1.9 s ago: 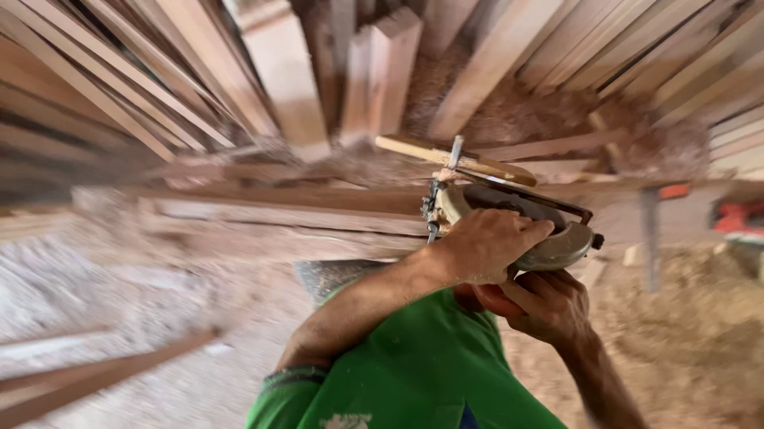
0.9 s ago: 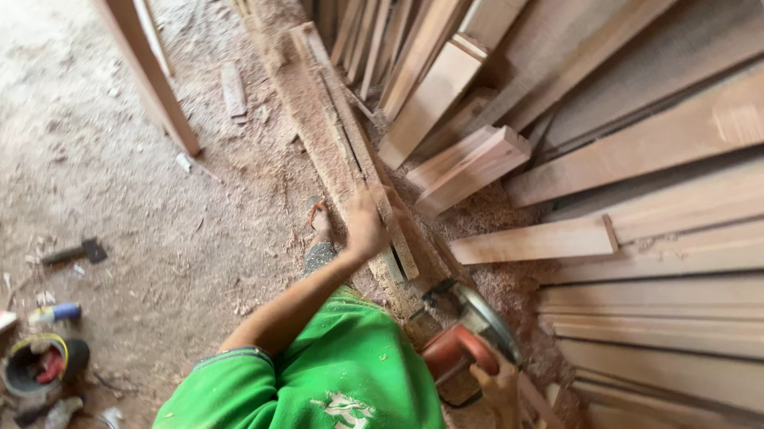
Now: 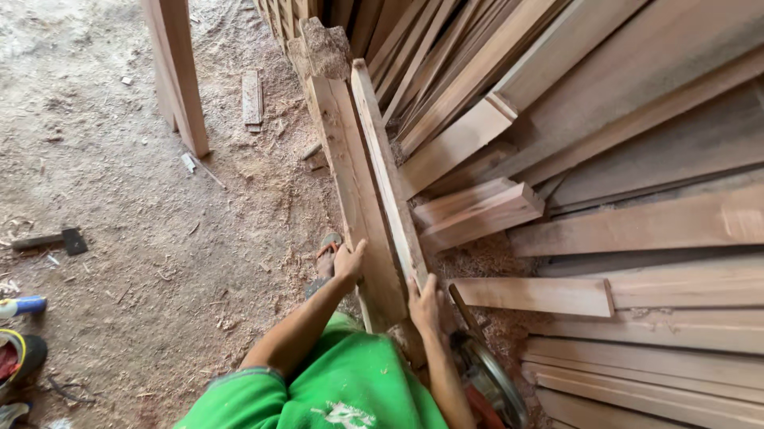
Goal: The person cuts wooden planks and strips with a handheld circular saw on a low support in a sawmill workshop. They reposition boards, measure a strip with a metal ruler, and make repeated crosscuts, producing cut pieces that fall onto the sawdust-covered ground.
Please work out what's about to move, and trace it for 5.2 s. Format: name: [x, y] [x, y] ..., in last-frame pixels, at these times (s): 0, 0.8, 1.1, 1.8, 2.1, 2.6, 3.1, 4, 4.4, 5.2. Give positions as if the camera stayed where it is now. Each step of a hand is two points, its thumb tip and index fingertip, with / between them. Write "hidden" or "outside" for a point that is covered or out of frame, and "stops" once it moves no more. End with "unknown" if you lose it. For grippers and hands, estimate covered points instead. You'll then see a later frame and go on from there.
thin sawn wooden board: [356, 203] [346, 177] [348, 181] [359, 165] [359, 165] [359, 165] [359, 165] [390, 184] [401, 146] [378, 144]
pale knotted wooden plank: [389, 179] [392, 205] [399, 209] [426, 176] [431, 172] [425, 162] [410, 178] [459, 232] [472, 231] [430, 231]
left hand: [366, 236]/[358, 243] [374, 250]/[371, 254] [360, 207]/[359, 211] [417, 164]/[405, 165] [421, 154]/[407, 156] [427, 152]/[418, 152] [383, 188]/[389, 176] [405, 228]/[387, 214] [425, 170]/[409, 162] [392, 188]/[366, 152]
right hand: [406, 271]/[424, 273] [418, 299]/[411, 303] [422, 310]/[415, 308] [436, 294]/[446, 296] [434, 291]/[446, 291] [427, 280]/[439, 285] [442, 288]/[432, 285] [488, 346]/[466, 332] [485, 361]/[458, 359] [455, 252]/[433, 261]

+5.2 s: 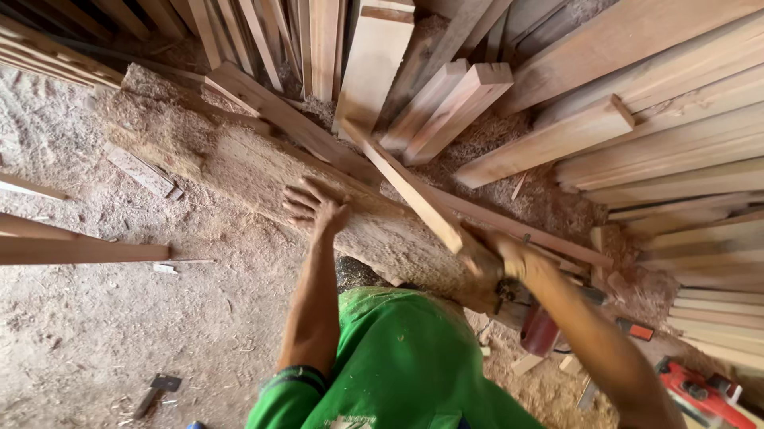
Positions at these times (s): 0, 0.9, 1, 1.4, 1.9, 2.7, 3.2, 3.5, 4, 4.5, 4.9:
handheld circular saw with red handle: [543, 310] [543, 310] [543, 310] [543, 310] [543, 310] [543, 310] [543, 310] [543, 310] [543, 310] [548, 304] [541, 290]
pale knotted wooden plank: [418, 200] [381, 63] stops
smooth pinkish wooden plank: [543, 143] [543, 143] [543, 143] [543, 143] [546, 140] [538, 203] [258, 92] [310, 194] [330, 196] [318, 194] [316, 197]
left hand: [350, 187]/[295, 174] [358, 187]/[293, 174] [361, 190]/[293, 174] [362, 190]/[289, 172] [365, 190]/[286, 169] [432, 204]/[406, 146] [339, 140]/[315, 135] [341, 210]/[308, 212] [354, 203]/[299, 202] [366, 202]/[306, 202] [463, 352]/[456, 327]
right hand: [461, 219]/[447, 242] [420, 95]/[400, 102] [426, 129]/[417, 128] [498, 118]/[500, 126] [581, 131]/[618, 89] [573, 222]/[557, 198] [423, 237]/[438, 192] [427, 279]/[428, 250] [431, 282]/[440, 253] [549, 318]/[562, 305] [559, 318]/[563, 295]

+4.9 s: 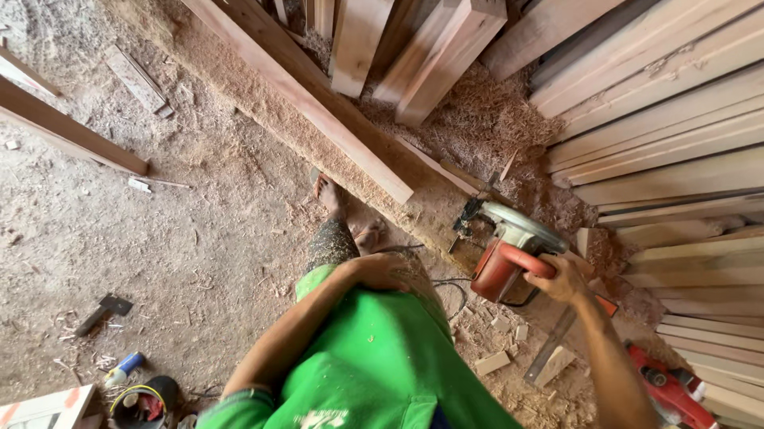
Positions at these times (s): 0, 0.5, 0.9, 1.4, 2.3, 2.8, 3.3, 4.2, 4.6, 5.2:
handheld circular saw with red handle: [507, 250] [488, 261] [422, 248] [419, 241] [388, 221] [361, 205] [341, 192] [294, 161] [284, 147] [261, 125]
left hand: [411, 288]/[410, 266] [365, 211]/[361, 203] [388, 213]/[378, 177] [385, 211]/[380, 178] [346, 192]/[351, 164] [324, 179]/[330, 151] [303, 160]/[312, 137] [264, 123]/[271, 106] [251, 116]/[261, 96] [230, 93]/[241, 75]
right hand: [518, 275]/[528, 256] [488, 286]/[490, 266] [424, 284]/[426, 265] [417, 278]/[423, 265] [379, 253]/[385, 240] [353, 232]/[355, 224] [331, 219]/[330, 205] [272, 183]/[276, 168] [257, 170]/[262, 153] [231, 146]/[234, 129]

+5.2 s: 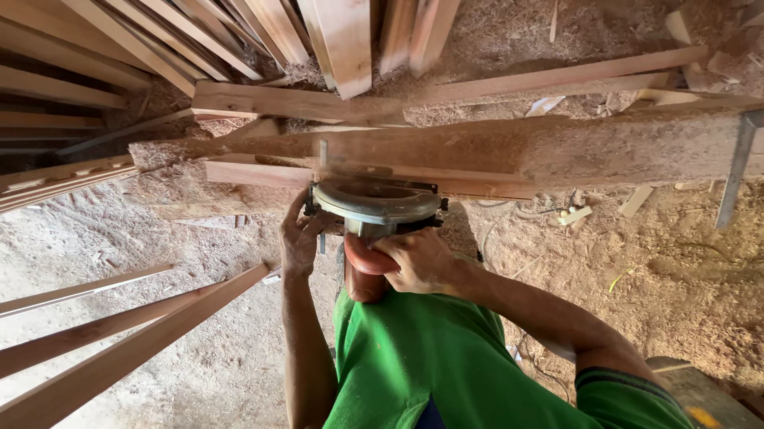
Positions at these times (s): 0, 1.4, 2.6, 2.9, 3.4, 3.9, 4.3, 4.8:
handheld circular saw with red handle: [374, 220] [327, 224] [313, 220] [301, 218] [287, 221] [281, 223] [269, 220] [214, 211]
left hand: [327, 213]/[314, 186] [279, 215]/[270, 189] [263, 211]/[249, 187] [253, 212]/[239, 186] [238, 216]/[223, 190] [229, 218]/[216, 192] [224, 212]/[207, 189] [157, 206]/[131, 180]
right hand: [382, 264]/[373, 251] [333, 269]/[323, 257] [328, 260]/[317, 252] [314, 259]/[303, 249] [303, 265]/[290, 251] [291, 264]/[282, 253] [280, 263]/[271, 252] [220, 258]/[204, 239]

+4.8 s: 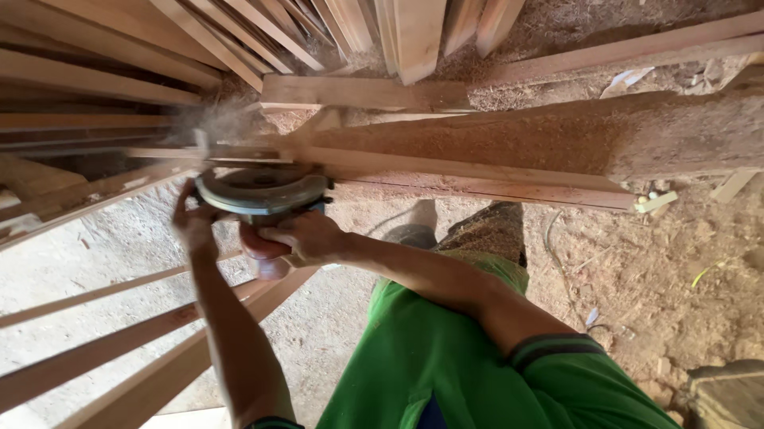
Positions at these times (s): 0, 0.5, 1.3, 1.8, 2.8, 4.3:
handheld circular saw with red handle: [263, 205] [426, 205] outside outside outside [762, 139]
smooth pinkish wooden plank: [460, 179] [460, 179] [441, 164] stops
left hand: [211, 200]/[187, 175] [345, 222]/[339, 203] [535, 158]/[531, 139] [712, 141]/[679, 126] [671, 154]/[653, 139] [660, 135]/[635, 152]
right hand: [270, 253]/[254, 235] [439, 246]/[434, 237] outside outside outside outside

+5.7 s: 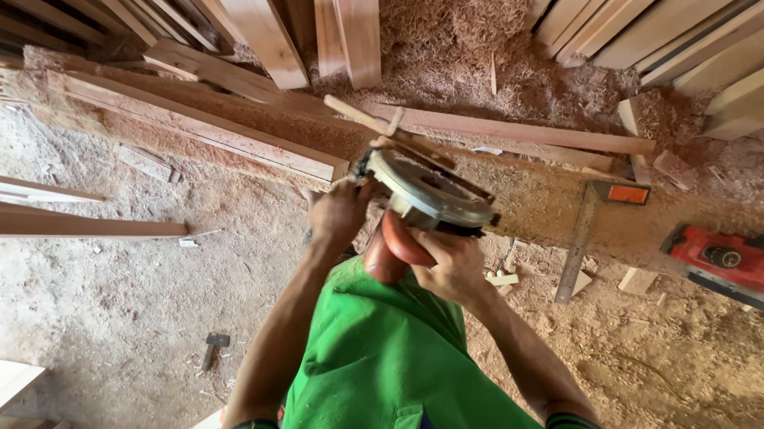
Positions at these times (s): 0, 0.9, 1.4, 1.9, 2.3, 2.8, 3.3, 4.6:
handheld circular saw with red handle: [418, 209] [359, 220] [343, 229] [328, 221] [305, 212] [275, 201] [246, 189] [186, 170]
left hand: [364, 186]/[351, 199] [308, 212]/[300, 180] [295, 218]/[289, 186] [278, 208]/[274, 178] [259, 196]/[256, 170] [230, 189]/[229, 160] [203, 176]/[202, 150] [145, 161]/[145, 133]
right hand: [411, 250]/[407, 232] [361, 269]/[355, 254] [348, 287]/[340, 261] [326, 275]/[320, 252] [301, 260]/[296, 238] [267, 245]/[262, 226] [233, 236]/[230, 215] [174, 213]/[166, 193]

